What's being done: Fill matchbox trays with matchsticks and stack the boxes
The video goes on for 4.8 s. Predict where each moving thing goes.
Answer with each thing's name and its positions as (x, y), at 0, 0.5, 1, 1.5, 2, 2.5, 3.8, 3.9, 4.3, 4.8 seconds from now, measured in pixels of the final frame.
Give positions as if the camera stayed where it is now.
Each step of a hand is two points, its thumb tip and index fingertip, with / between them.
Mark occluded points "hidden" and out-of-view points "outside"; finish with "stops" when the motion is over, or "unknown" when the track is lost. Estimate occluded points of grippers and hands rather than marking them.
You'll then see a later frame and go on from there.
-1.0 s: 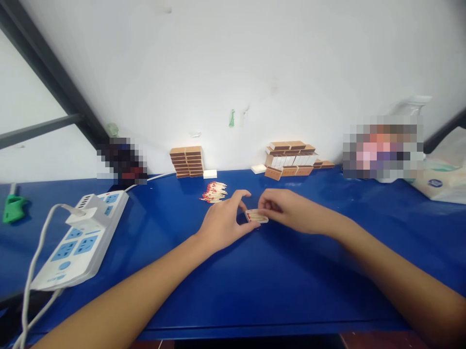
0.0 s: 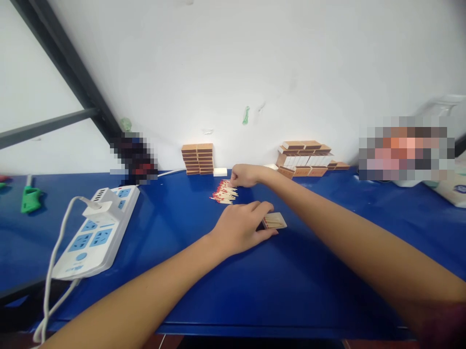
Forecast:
open matchbox tray: (275, 221) (266, 211) stops
red-tipped matchstick: hidden (250, 176) (258, 208) (262, 209) hidden hidden hidden hidden hidden hidden
left hand: (274, 231)/(269, 212) (266, 220)/(258, 208) (265, 220)/(255, 203) (266, 219)/(256, 202) (266, 220)/(258, 201) (265, 219)/(261, 198) (267, 217)/(260, 208) stops
right hand: (232, 186)/(237, 189) (249, 181)/(254, 184) (261, 209)/(264, 212) (264, 210)/(266, 213) (264, 211)/(265, 214) (264, 211)/(264, 215) (263, 209)/(266, 213) stops

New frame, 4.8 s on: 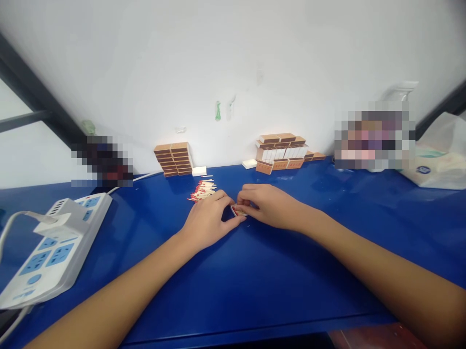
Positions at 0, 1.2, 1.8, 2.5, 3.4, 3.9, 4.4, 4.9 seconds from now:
open matchbox tray: (240, 210) (240, 210) (261, 234) (253, 224) (249, 217) (240, 209) (239, 209) (247, 215)
red-tipped matchstick: (207, 176) (207, 176) (207, 176) (202, 178) (206, 182) (236, 195) (240, 208) hidden
left hand: (244, 217)/(235, 211) (244, 216)/(235, 210) (259, 246)/(252, 230) (252, 234)/(244, 223) (249, 226)/(239, 218) (242, 216)/(233, 209) (243, 216)/(234, 211) (247, 224)/(239, 216)
right hand: (238, 207)/(245, 211) (239, 207)/(245, 210) (223, 181)/(223, 183) (210, 182)/(210, 184) (217, 186)/(220, 190) (240, 199)/(244, 199) (245, 210)/(246, 210) (239, 199)/(241, 201)

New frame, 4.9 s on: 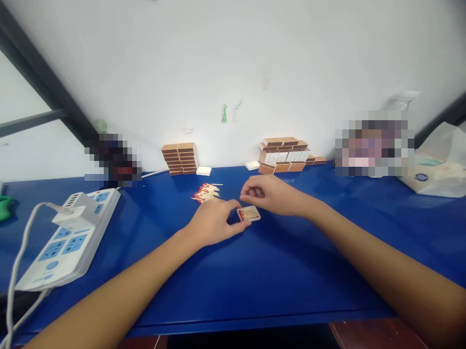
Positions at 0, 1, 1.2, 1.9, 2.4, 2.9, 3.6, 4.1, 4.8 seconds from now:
small bunch of matchsticks: hidden (217, 188) (231, 187) (242, 204) (242, 205) (242, 206) hidden hidden hidden
right hand: (243, 198)/(244, 200) (216, 189)/(229, 191) (229, 189)/(244, 193) (245, 207)/(246, 206) (246, 207)/(250, 208) (247, 207)/(252, 209) (241, 208)/(242, 208) (241, 205)/(245, 206) (239, 208)/(242, 210)

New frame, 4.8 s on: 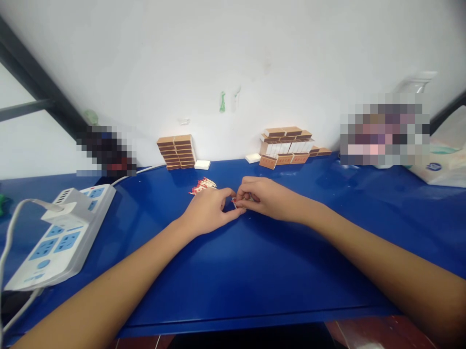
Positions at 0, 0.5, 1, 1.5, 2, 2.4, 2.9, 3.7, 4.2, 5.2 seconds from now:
open matchbox tray: (242, 204) (243, 203) (243, 202) (243, 203) (243, 203) (243, 204) (244, 203) (268, 234) (260, 225) (245, 205)
small bunch of matchsticks: hidden hidden hidden hidden hidden hidden hidden hidden (207, 182) (250, 190)
left hand: (243, 211)/(234, 206) (245, 211)/(234, 205) (246, 210)/(236, 204) (244, 211)/(236, 203) (245, 211)/(237, 203) (244, 211)/(237, 204) (245, 210)/(237, 203) (267, 247)/(256, 231) (259, 236)/(247, 223) (247, 214)/(238, 206)
right hand: (238, 203)/(241, 205) (240, 198)/(242, 201) (244, 204)/(247, 202) (250, 202)/(258, 203) (244, 199)/(245, 200) (242, 201)/(244, 201) (243, 198)/(247, 200) (217, 188)/(219, 187) (212, 186)/(216, 185) (245, 194)/(254, 199)

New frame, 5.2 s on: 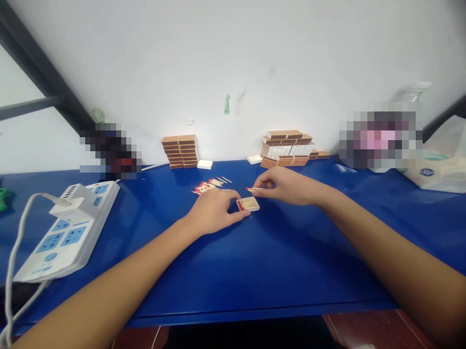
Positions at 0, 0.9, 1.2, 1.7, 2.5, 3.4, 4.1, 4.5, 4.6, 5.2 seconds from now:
small bunch of matchsticks: (253, 190) (246, 201) (247, 201) hidden hidden hidden hidden hidden hidden hidden
small bunch of matchsticks: hidden hidden hidden hidden (222, 180) (220, 183) (251, 195) (248, 202) (249, 203) hidden
right hand: (249, 194)/(257, 198) (249, 202)/(249, 202) (249, 200)/(250, 202) (250, 198)/(253, 201) (224, 179)/(228, 180) (223, 184)/(225, 186) (249, 197)/(256, 201) (252, 205)/(254, 205) (253, 204)/(254, 204) (247, 204)/(250, 205)

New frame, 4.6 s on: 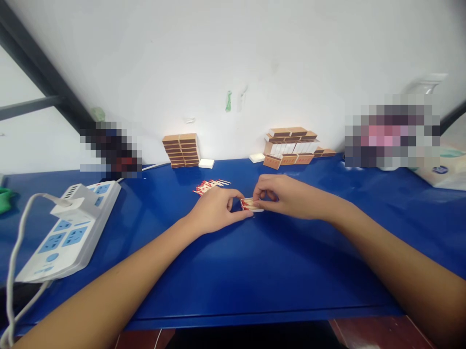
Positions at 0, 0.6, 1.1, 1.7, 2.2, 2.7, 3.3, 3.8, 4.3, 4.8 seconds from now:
open matchbox tray: (252, 206) (252, 205) (251, 206) (265, 222) (261, 219) (261, 217) (253, 208) stops
red-tipped matchstick: hidden hidden hidden hidden hidden (218, 183) (251, 191) (255, 204) (267, 208) (270, 210)
left hand: (253, 214)/(245, 206) (253, 214)/(245, 207) (254, 215)/(245, 207) (262, 232)/(255, 218) (261, 229)/(252, 217) (260, 228)/(252, 218) (255, 217)/(247, 209) (255, 215)/(246, 206) stops
right hand: (255, 204)/(256, 203) (249, 203)/(252, 204) (249, 204)/(253, 207) (245, 185)/(246, 187) (221, 183)/(223, 184) (224, 185)/(226, 189) (255, 192)/(260, 195) (263, 204)/(262, 204) (262, 204)/(271, 210) (268, 206)/(274, 211)

